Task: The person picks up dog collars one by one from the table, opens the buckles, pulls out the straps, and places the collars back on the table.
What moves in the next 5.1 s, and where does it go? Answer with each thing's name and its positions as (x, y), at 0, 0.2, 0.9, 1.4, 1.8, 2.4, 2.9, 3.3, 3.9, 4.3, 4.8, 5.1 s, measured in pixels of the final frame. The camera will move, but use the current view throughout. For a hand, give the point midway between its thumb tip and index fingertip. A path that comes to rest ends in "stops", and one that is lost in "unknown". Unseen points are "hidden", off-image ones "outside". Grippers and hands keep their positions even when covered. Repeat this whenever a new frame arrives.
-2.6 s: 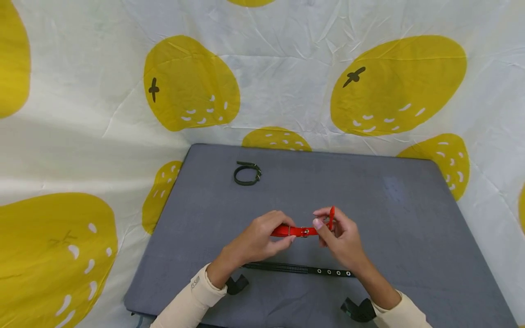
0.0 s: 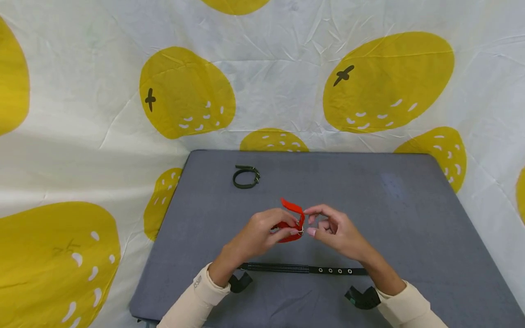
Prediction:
left hand: (301, 233) (300, 232) (309, 233) (310, 235) (309, 236) (309, 240) (305, 236) (306, 238) (309, 238) (309, 238) (309, 237) (305, 235)
right hand: (312, 225) (311, 230) (314, 238) (313, 237) (316, 238) (313, 240) (319, 239) (312, 238) (315, 236) (319, 235) stops

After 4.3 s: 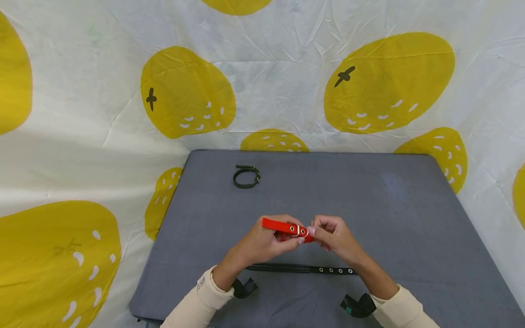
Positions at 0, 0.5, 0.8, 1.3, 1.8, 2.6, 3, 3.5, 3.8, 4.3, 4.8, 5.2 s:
red dog collar: (295, 231) (295, 230) (296, 230) (293, 235) (295, 235) (297, 230) (298, 229) (300, 228) (300, 227) (306, 214) (305, 213) (301, 217)
left hand: (309, 239) (310, 237) (305, 236) (307, 242) (305, 241) (299, 235) (298, 231) (293, 229) (289, 227) (283, 220) (246, 202) (231, 205)
right hand: (319, 236) (322, 236) (320, 236) (313, 240) (321, 236) (314, 239) (319, 234) (326, 231) (334, 226) (342, 216) (366, 213) (367, 204)

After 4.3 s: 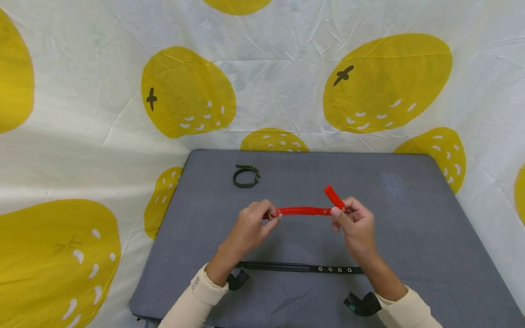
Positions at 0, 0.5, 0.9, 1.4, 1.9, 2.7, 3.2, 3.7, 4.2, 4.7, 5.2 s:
red dog collar: (305, 211) (304, 210) (301, 214) (294, 219) (296, 227) (298, 239) stops
left hand: (283, 218) (246, 200) (231, 203) (222, 207) (230, 217) (241, 233) (237, 236) (234, 237) (234, 236) (227, 227) (239, 193)
right hand: (341, 213) (365, 209) (366, 201) (363, 218) (366, 227) (373, 238) (372, 246) (373, 247) (372, 247) (374, 230) (328, 193)

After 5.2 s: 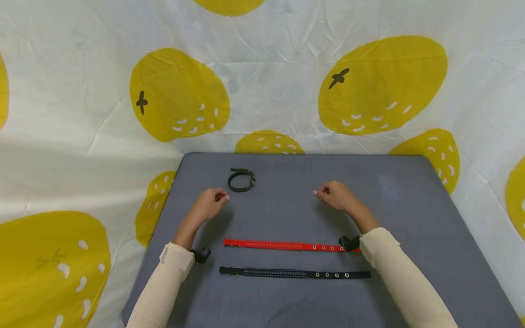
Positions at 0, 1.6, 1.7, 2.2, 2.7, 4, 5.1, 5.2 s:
olive green dog collar: (241, 180) (250, 191) (252, 192) (258, 188) (276, 212) (282, 239) (283, 246) (284, 245)
right hand: (323, 197) (264, 183) (265, 182) (272, 181) (291, 205) (302, 240) (305, 250) (306, 250)

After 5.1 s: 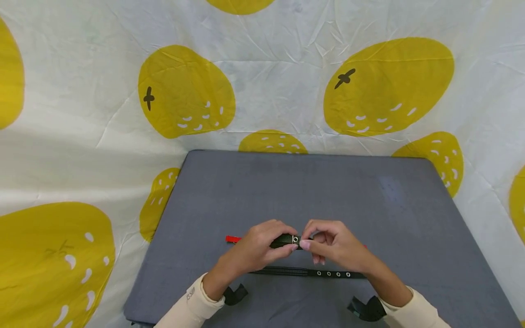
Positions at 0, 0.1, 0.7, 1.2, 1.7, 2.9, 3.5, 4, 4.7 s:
olive green dog collar: (290, 241) (290, 240) (295, 236) (294, 238) (294, 237) (295, 236) (298, 238) (299, 234) (300, 227)
left hand: (302, 244) (303, 244) (304, 242) (304, 244) (306, 242) (303, 242) (303, 243) (301, 241) (297, 231)
right hand: (311, 246) (312, 246) (315, 239) (314, 242) (313, 241) (315, 240) (322, 241) (322, 236) (317, 224)

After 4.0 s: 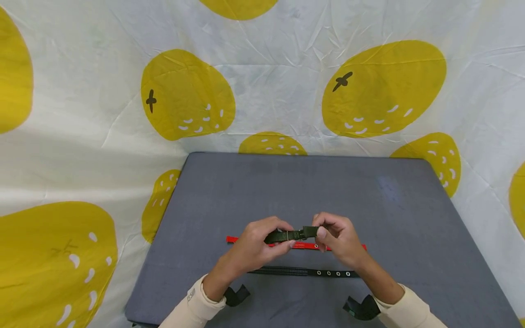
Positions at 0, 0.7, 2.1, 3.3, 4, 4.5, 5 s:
right hand: (319, 236) (314, 225) (306, 234) (309, 227) (313, 226) (312, 232) (315, 237)

